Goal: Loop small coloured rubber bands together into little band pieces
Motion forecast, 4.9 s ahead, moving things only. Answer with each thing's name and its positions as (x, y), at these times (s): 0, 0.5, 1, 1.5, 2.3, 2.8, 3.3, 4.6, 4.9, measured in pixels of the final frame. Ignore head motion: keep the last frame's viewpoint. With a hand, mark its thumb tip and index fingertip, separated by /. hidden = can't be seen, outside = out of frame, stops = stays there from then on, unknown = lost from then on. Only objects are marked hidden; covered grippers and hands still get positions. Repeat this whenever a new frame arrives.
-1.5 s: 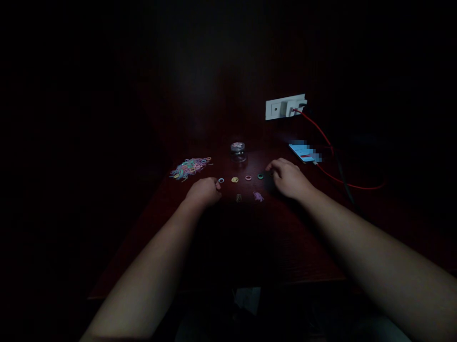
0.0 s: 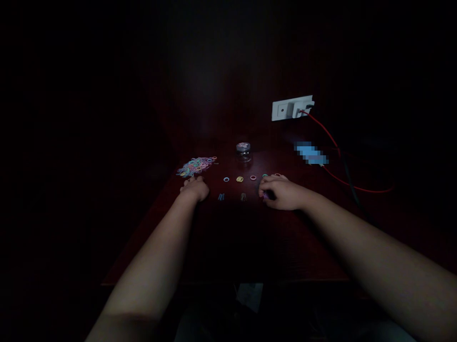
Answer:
small yellowish band piece: hidden hidden hidden hidden (228, 172) (255, 183) stops
left hand: (207, 186)/(203, 180) (211, 181)/(201, 178) (204, 178)/(196, 178) (197, 181)/(197, 177) (223, 172)/(222, 169) (251, 184)/(250, 181) (255, 189)/(257, 185) (250, 185)/(252, 183) (249, 185)/(250, 185)
right hand: (265, 202)/(262, 199) (269, 189)/(263, 189) (270, 187)/(263, 187) (270, 186)/(263, 186) (263, 186)/(259, 183) (259, 185)/(257, 187) stops

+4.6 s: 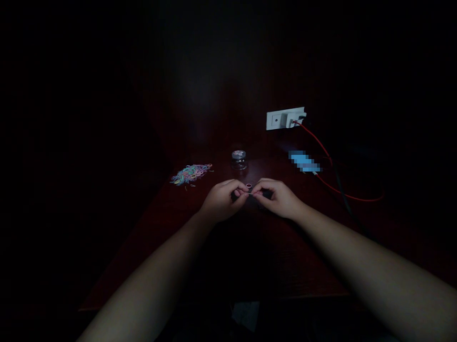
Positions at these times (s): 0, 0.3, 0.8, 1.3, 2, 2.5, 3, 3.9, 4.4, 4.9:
small yellowish band piece: (249, 194) (250, 193) (250, 193) (250, 194) (249, 194) (249, 193) (249, 196) (243, 199) stops
left hand: (246, 194)/(248, 192) (245, 194)/(246, 194) (244, 193)/(244, 193) (245, 196)/(247, 196) (242, 194)/(244, 193) (243, 194)/(244, 193) (245, 195)/(246, 195) (252, 196)/(252, 198) (236, 199)/(238, 201) (236, 199)/(238, 200)
right hand: (254, 195)/(252, 197) (255, 194)/(253, 195) (255, 194)/(254, 195) (253, 195)/(252, 198) (254, 194)/(253, 196) (255, 195)/(253, 197) (255, 197)/(254, 199) (259, 204)/(261, 205) stops

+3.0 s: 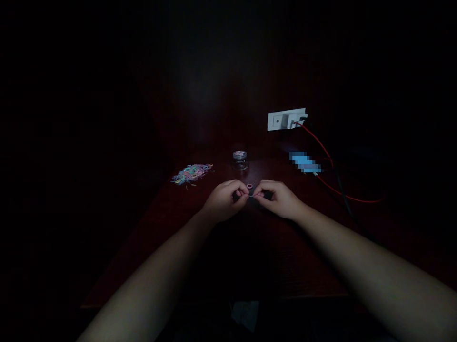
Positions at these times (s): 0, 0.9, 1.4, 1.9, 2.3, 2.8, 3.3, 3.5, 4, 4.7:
small yellowish band piece: (251, 197) (244, 200) (241, 201) (241, 201) (240, 202) stops
left hand: (246, 196)/(248, 195) (253, 197)/(254, 199) (238, 200)/(239, 202) (237, 200)/(239, 201) (237, 198)/(239, 200) (237, 199)/(238, 200) (240, 202)/(243, 204) (238, 198)/(243, 198) (240, 213)/(248, 205) (245, 204)/(245, 203)
right hand: (256, 198)/(255, 200) (260, 205)/(262, 205) (261, 203)/(261, 204) stops

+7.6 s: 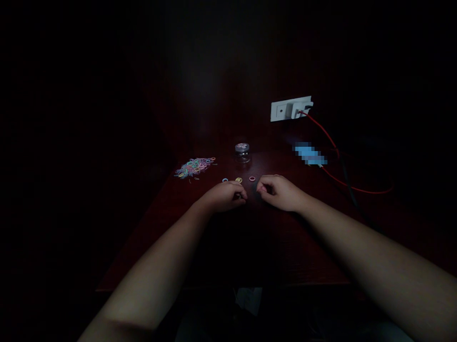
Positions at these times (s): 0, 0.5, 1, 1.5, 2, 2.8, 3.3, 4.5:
left hand: (244, 203)/(247, 201) (197, 183)/(192, 178) (195, 181)/(193, 178) (195, 179)/(195, 181) (242, 178)/(244, 179) (252, 185)/(254, 183) (249, 182)/(252, 180) (249, 186)/(251, 186)
right hand: (263, 194)/(261, 195) (264, 191)/(263, 193) (263, 191)/(262, 193) (263, 190)/(264, 193) (253, 193)/(254, 191) (253, 189)/(256, 193) stops

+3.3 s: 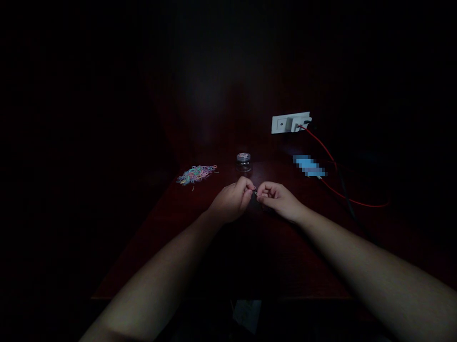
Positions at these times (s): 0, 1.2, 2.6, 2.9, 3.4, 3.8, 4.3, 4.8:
left hand: (250, 191)/(253, 189) (250, 195)/(252, 195) (248, 196)/(249, 197) (248, 196)/(250, 198) (247, 195)/(248, 197) (247, 196)/(249, 197) stops

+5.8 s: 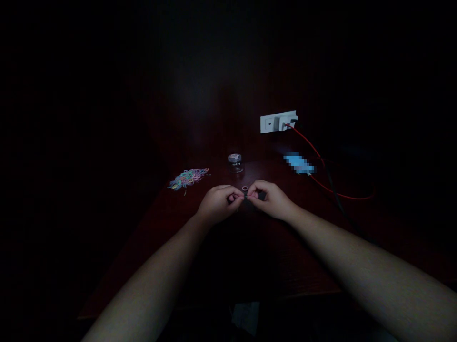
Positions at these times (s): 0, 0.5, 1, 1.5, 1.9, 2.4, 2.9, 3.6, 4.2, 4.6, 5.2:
small pale yellow band piece: (245, 198) (246, 199) (245, 200) (231, 203) (236, 207) hidden hidden hidden hidden hidden hidden
small pinkish band piece: hidden hidden hidden hidden hidden hidden hidden hidden hidden (212, 181) (247, 194)
left hand: (241, 199)/(243, 198) (242, 200)/(244, 201) (241, 199)/(241, 201) (229, 203)/(231, 203) (233, 205)/(236, 207) (228, 206)/(242, 207) (234, 209)/(238, 210) (188, 187)/(188, 180) (184, 194)/(183, 197) (209, 183)/(209, 185) (243, 196)/(243, 197)
right hand: (249, 198)/(249, 198) (250, 200)/(250, 200) (252, 203)/(250, 204) (253, 201)/(251, 200) (253, 199)/(250, 200) (254, 197)/(250, 197) (253, 196)/(251, 196) (268, 176)/(267, 179) (274, 173)/(270, 176) (263, 179)/(262, 182) (250, 195)/(249, 195)

